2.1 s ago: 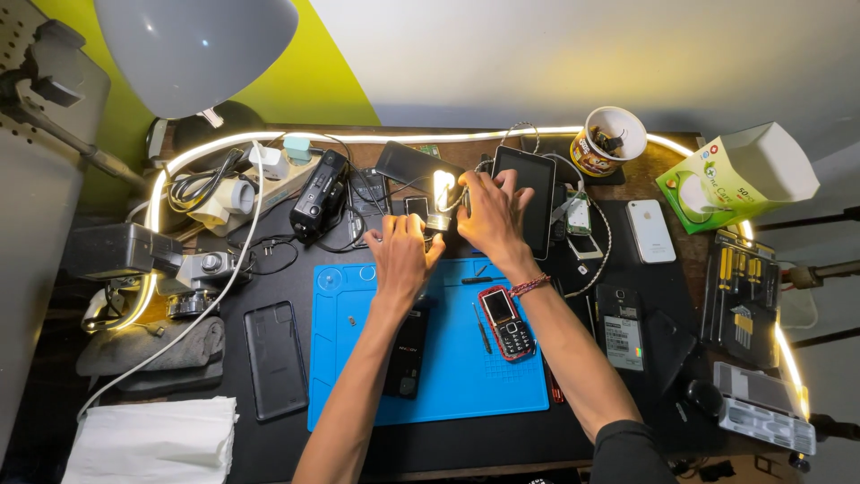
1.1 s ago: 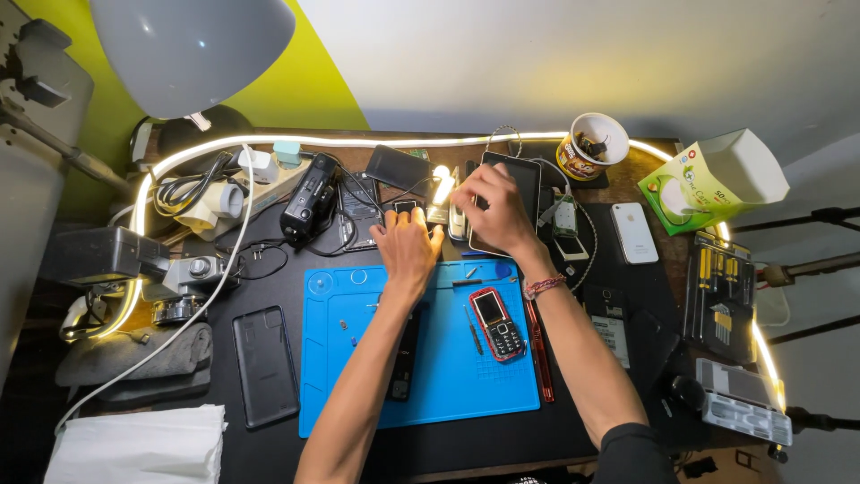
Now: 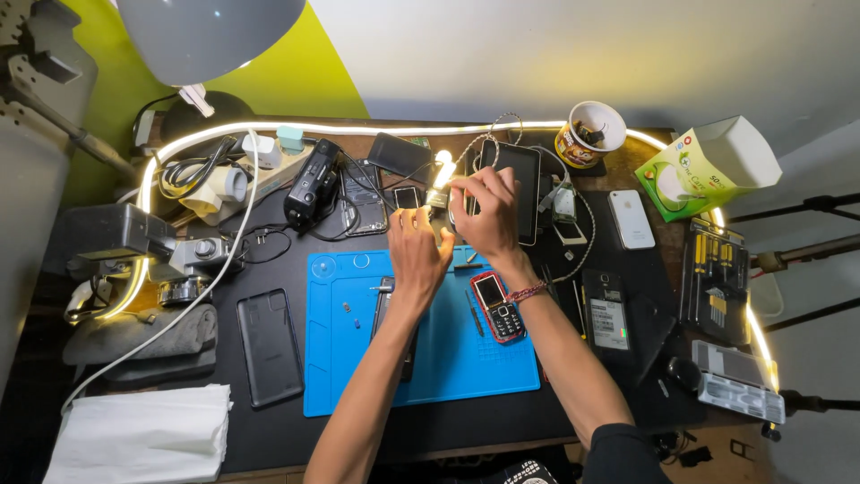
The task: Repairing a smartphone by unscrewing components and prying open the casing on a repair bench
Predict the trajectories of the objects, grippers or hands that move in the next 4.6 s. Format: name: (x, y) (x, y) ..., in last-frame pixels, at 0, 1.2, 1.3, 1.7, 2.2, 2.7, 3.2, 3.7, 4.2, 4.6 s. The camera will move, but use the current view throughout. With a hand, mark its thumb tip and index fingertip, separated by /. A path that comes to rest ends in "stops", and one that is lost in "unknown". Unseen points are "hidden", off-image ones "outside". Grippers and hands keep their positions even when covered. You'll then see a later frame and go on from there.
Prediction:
blue-handled screwdriver: hidden (409, 287) (425, 278) (443, 274) (451, 271) (418, 278) (404, 279) stops
braided cable: (484, 138) (491, 162) stops
left hand: (440, 235)/(428, 218) (355, 349)/(368, 328) (369, 346)/(374, 329) (401, 337)/(382, 330) (407, 324)/(383, 326) (403, 322)/(381, 319) (393, 321)/(378, 323) stops
right hand: (457, 192)/(452, 189) (414, 291)/(412, 282) (431, 285)/(430, 276) (455, 281)/(450, 273) (448, 281)/(446, 269) (417, 281)/(412, 274) (403, 281)/(399, 277) stops

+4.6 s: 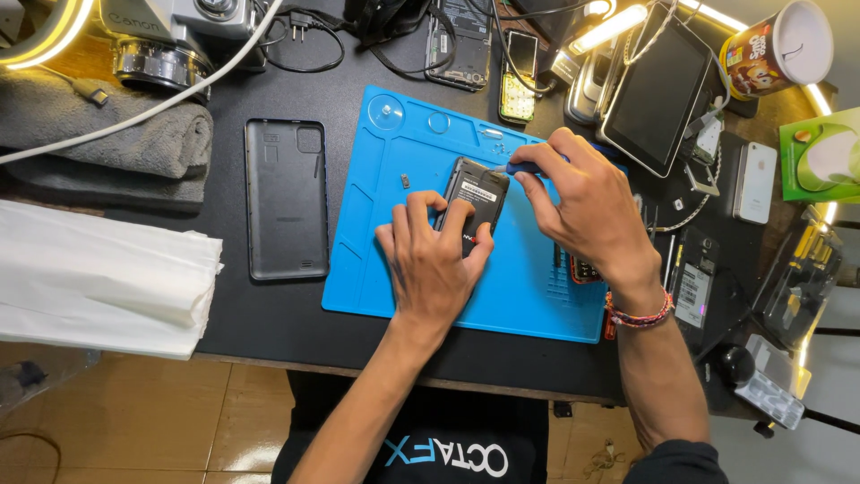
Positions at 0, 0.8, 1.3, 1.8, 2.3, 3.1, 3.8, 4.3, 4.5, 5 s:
blue-handled screwdriver: (519, 168) (517, 169) (517, 169) (494, 167) (498, 170) (509, 168) stops
right hand: (521, 171)/(514, 163) (520, 171)/(513, 163) (521, 171)/(514, 163) (532, 150)/(514, 165) (496, 167)/(548, 170) (516, 177)/(531, 169) (533, 158)/(522, 165) (525, 164)/(518, 166) (525, 162)/(524, 165) (517, 171)/(518, 160)

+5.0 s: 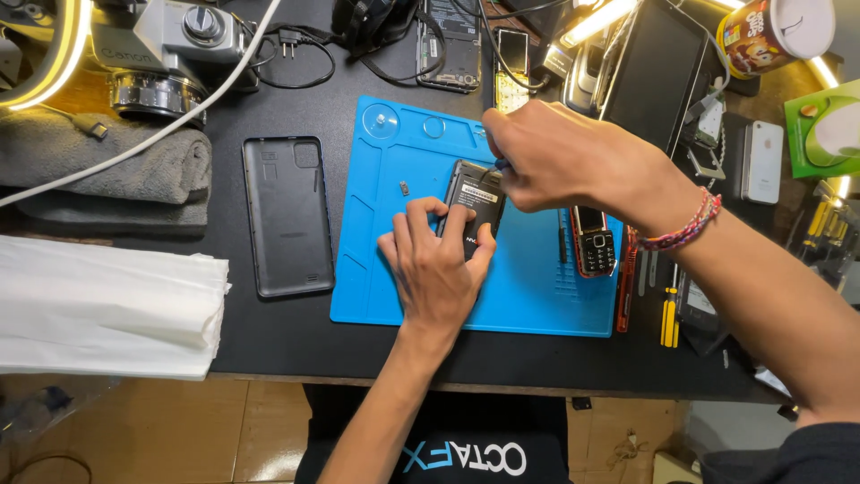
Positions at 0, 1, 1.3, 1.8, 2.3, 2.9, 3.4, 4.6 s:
blue-handled screwdriver: (500, 164) (492, 168) (494, 170) (485, 171) (487, 171) (509, 165) (528, 161) (533, 222)
left hand: (475, 228)/(466, 224) (482, 228)/(466, 220) (479, 228)/(469, 224) (481, 227)/(472, 223) (478, 225)/(467, 222) (477, 227)/(467, 223) (481, 234)/(470, 228) (501, 230)/(494, 217)
right hand: (513, 171)/(513, 159) (549, 155)/(549, 165) (506, 163)/(525, 171) (505, 145)/(523, 169) (510, 155)/(522, 162) (514, 162)/(507, 167) (513, 162)/(541, 172) (603, 181)/(609, 168)

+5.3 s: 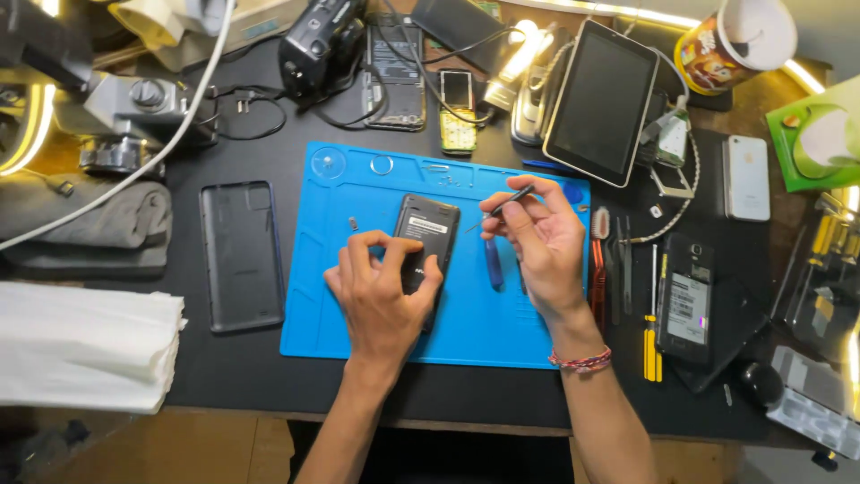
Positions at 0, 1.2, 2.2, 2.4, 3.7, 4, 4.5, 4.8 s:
thin black precision screwdriver: (521, 267) (521, 267) (530, 262) (528, 258) (445, 192) (445, 193) (444, 196) (437, 196)
dark-handled pointed pry tool: (505, 203) (520, 195) (561, 199) stops
left hand: (430, 259)/(416, 253) (423, 253)/(411, 250) (430, 248)/(421, 247) (428, 248)/(417, 247) (407, 253)/(395, 252) (406, 253)/(394, 252) (406, 252)/(386, 253) (403, 255)/(383, 254)
right hand: (510, 206)/(511, 184) (529, 210)/(520, 206) (521, 240)/(526, 245) (529, 245)/(525, 251) (419, 186)/(421, 194) (418, 187)/(420, 194) (425, 197)/(424, 196) (409, 193)/(438, 191)

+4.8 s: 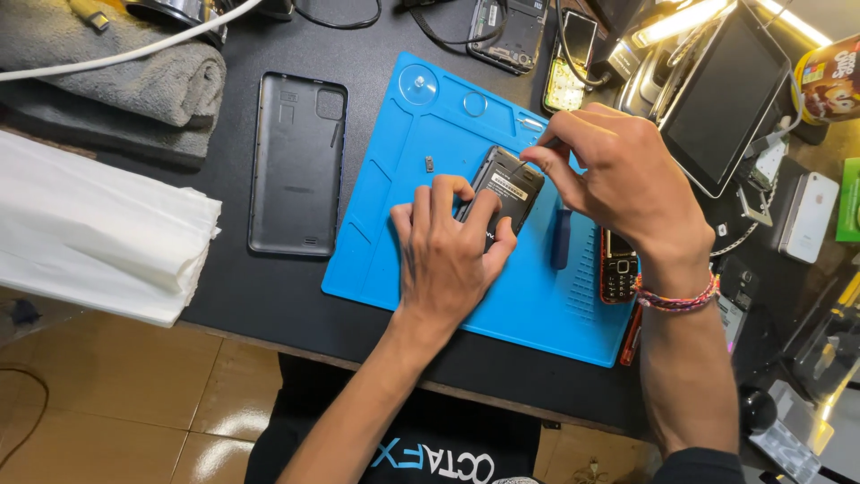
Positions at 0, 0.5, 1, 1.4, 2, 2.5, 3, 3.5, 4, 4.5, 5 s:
thin black precision screwdriver: (529, 159) (527, 161) (517, 162) (537, 157) (525, 155) (524, 163) (595, 218) (692, 293) (702, 266) (707, 240) (711, 218)
left hand: (500, 219)/(485, 213) (490, 221)/(479, 213) (489, 220)/(477, 213) (490, 217)/(475, 211) (484, 208)/(475, 210) (492, 217)/(479, 215) (505, 225)/(500, 216) (523, 217)/(518, 212) (524, 218)/(519, 213) stops
right hand: (525, 150)/(561, 157) (555, 147)/(555, 157) (524, 147)/(559, 156) (551, 154)/(559, 158) (553, 135)/(546, 154) (527, 154)/(556, 161) (654, 231)/(616, 249) (692, 282)/(646, 302) (697, 258)/(656, 282) (675, 215)/(650, 198) (679, 191)/(684, 183)

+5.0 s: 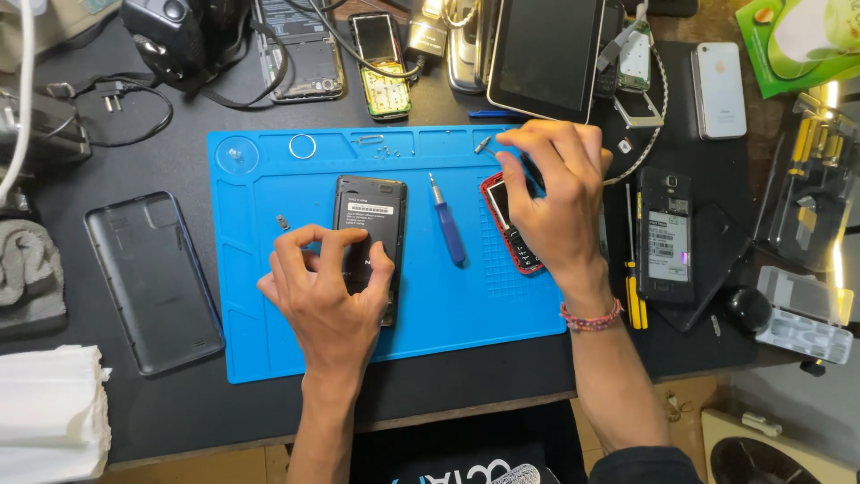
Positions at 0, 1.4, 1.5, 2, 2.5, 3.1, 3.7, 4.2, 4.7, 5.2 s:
thin black precision screwdriver: (529, 169) hidden hidden hidden (467, 195) (467, 195) hidden hidden hidden hidden
small silver screwdriver bit: (482, 144) hidden hidden (368, 174) (365, 181) (362, 184) (358, 183) (359, 187) (362, 184) (366, 177)
left hand: (371, 244)/(362, 243) (358, 257)/(344, 254) (354, 259)/(340, 256) (340, 262)/(320, 260) (341, 258)/(324, 256) (337, 258)/(323, 258) (336, 261)/(319, 261) stops
right hand: (502, 151)/(501, 141) (473, 160)/(478, 163) (448, 169)/(454, 169) (346, 182)/(336, 180) (345, 178)/(333, 182) (335, 178)/(329, 195) (328, 183)/(327, 196) (323, 188)/(326, 200) (333, 188)/(329, 200) (336, 185)/(325, 178)

